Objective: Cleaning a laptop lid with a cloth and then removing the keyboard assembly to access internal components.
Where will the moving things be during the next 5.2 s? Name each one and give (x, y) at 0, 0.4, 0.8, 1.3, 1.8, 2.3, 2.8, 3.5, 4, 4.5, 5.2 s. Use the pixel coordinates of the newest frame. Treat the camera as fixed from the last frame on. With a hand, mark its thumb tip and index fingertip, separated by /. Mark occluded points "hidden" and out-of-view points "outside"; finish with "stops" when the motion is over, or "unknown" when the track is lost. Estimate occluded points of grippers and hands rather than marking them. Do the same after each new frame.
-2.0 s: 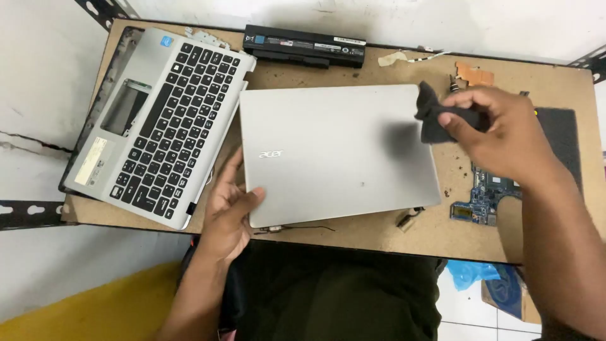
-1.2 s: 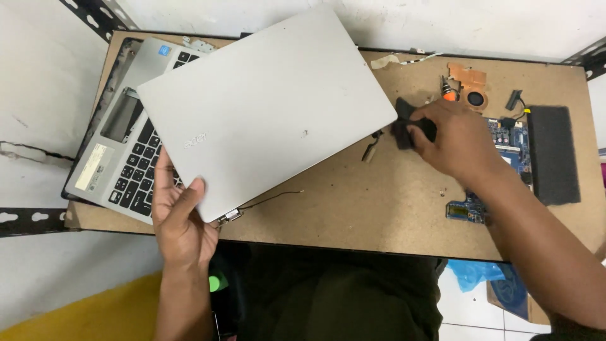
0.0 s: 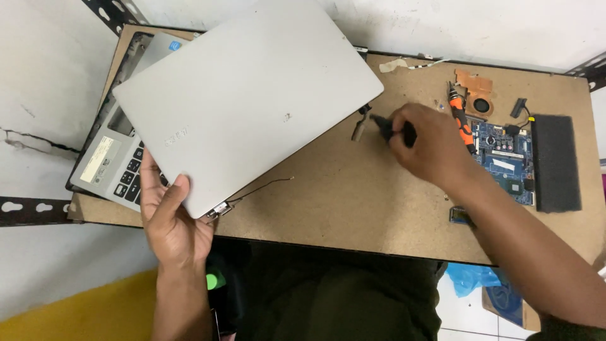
silver Acer laptop lid: (250, 100) (257, 102) (257, 107) (258, 109) (277, 114) (263, 106) (267, 112) (273, 118) (287, 117) (284, 115) (284, 108)
dark grey cleaning cloth: (396, 130) (391, 109) (386, 106) (427, 107) (482, 157) (462, 143) (427, 143) (462, 154) (476, 161) (329, 246) hidden
left hand: (179, 181)/(151, 142) (190, 178)/(158, 140) (200, 182)/(168, 146) (207, 181)/(167, 146) (224, 178)/(187, 140) (209, 178)/(171, 137) (215, 180)/(177, 140) (223, 180)/(186, 142) (227, 180)/(193, 141) (212, 181)/(187, 141) (200, 183)/(181, 143)
right hand: (393, 135)/(394, 128) (379, 110)/(384, 103) (374, 109)/(373, 105) (411, 111)/(411, 113) (472, 164)/(466, 177) (442, 148)/(440, 147) (411, 149)/(407, 147) (472, 165)/(459, 173) (459, 165)/(456, 158) (326, 249)/(312, 244) (398, 120)/(397, 99)

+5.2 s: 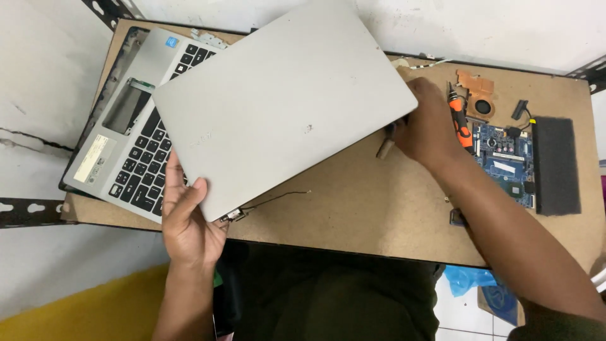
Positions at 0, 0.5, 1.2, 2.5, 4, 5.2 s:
silver Acer laptop lid: (284, 106) (294, 116) (324, 150) (320, 150) stops
dark grey cleaning cloth: hidden hidden (447, 84) (469, 139) (489, 123) (486, 121)
left hand: (198, 183)/(178, 141) (206, 185)/(187, 138) (246, 191)/(229, 141) stops
right hand: (399, 120)/(399, 98) (396, 114)/(394, 105) (445, 83)/(432, 69) (453, 148)/(448, 147) (473, 126)/(463, 124) (477, 127)/(465, 134)

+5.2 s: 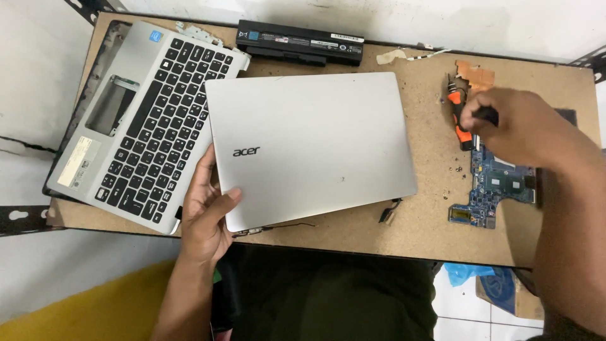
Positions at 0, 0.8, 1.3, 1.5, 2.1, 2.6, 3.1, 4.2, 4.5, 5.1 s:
dark grey cleaning cloth: (486, 116) (484, 155) (463, 130) (418, 117) (370, 162) (279, 215) (358, 140) (401, 105) (398, 125) (389, 130)
right hand: (477, 122)/(464, 129) (470, 160)/(469, 170) (443, 132)/(442, 141) (415, 121)/(397, 116) (371, 164)/(366, 150) (288, 224)/(279, 215) (362, 138)/(359, 120) (403, 102)/(406, 88) (401, 125)/(396, 110) (387, 127)/(388, 113)

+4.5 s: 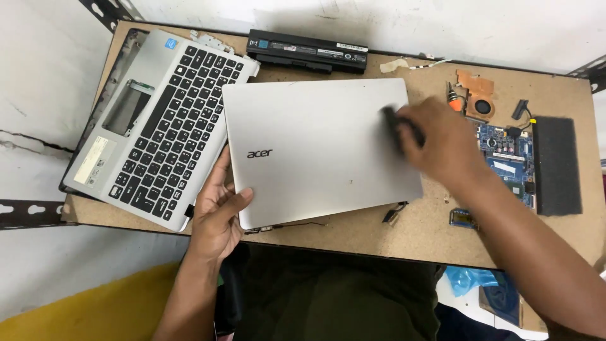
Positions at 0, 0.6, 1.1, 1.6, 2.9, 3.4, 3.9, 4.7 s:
silver Acer laptop lid: (322, 152) (323, 151) (326, 152) (326, 151) (328, 144) (319, 139) (322, 143) (327, 143)
dark grey cleaning cloth: (401, 130) (391, 135) (362, 137) (419, 107) (442, 167) (443, 212) (433, 204) (442, 211)
right hand: (404, 130)/(398, 115) (390, 131)/(391, 118) (358, 132)/(360, 120) (423, 95)/(432, 99) (437, 160)/(454, 163) (433, 212)/(443, 200) (427, 207)/(422, 193) (420, 197)/(415, 194)

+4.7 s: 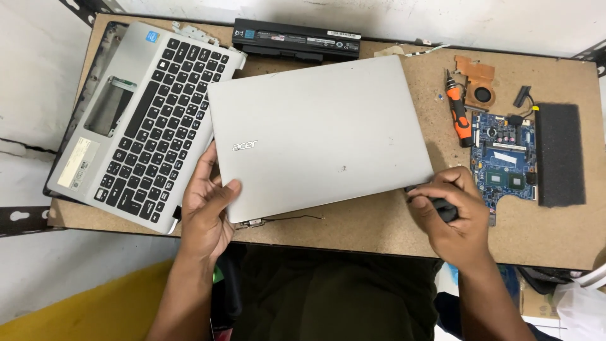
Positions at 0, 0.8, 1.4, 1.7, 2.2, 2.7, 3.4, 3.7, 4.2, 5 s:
silver Acer laptop lid: (320, 138) (319, 141) (311, 139) (320, 141) (332, 143) (341, 143) stops
dark grey cleaning cloth: (439, 207) (430, 222) (441, 217) (425, 215) (412, 213) (418, 205) (419, 217) (417, 219) (425, 216) (426, 216)
left hand: (230, 183)/(216, 140) (238, 183)/(217, 139) (240, 182)/(216, 137) (247, 181)/(224, 135) (261, 181)/(237, 133) (271, 184)/(255, 135) (382, 222)/(379, 213) (395, 211)/(388, 209) (385, 208)/(382, 214) (386, 208)/(385, 213)
right hand: (416, 194)/(411, 191) (413, 216)/(409, 212) (429, 212)/(425, 192) (410, 212)/(412, 199) (404, 218)/(392, 198) (418, 209)/(400, 202) (418, 205)/(407, 201) (411, 203)/(402, 206) (410, 231)/(413, 198) (410, 220)/(404, 205)

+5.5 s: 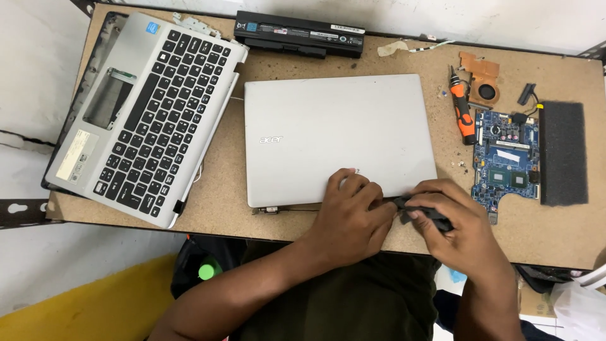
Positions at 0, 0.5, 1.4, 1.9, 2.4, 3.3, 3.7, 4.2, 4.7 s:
right hand: (413, 213)/(406, 203) (420, 210)/(410, 203) (409, 213)/(403, 204) (423, 203)/(415, 202) (413, 218)/(414, 207) (412, 209)/(403, 208) stops

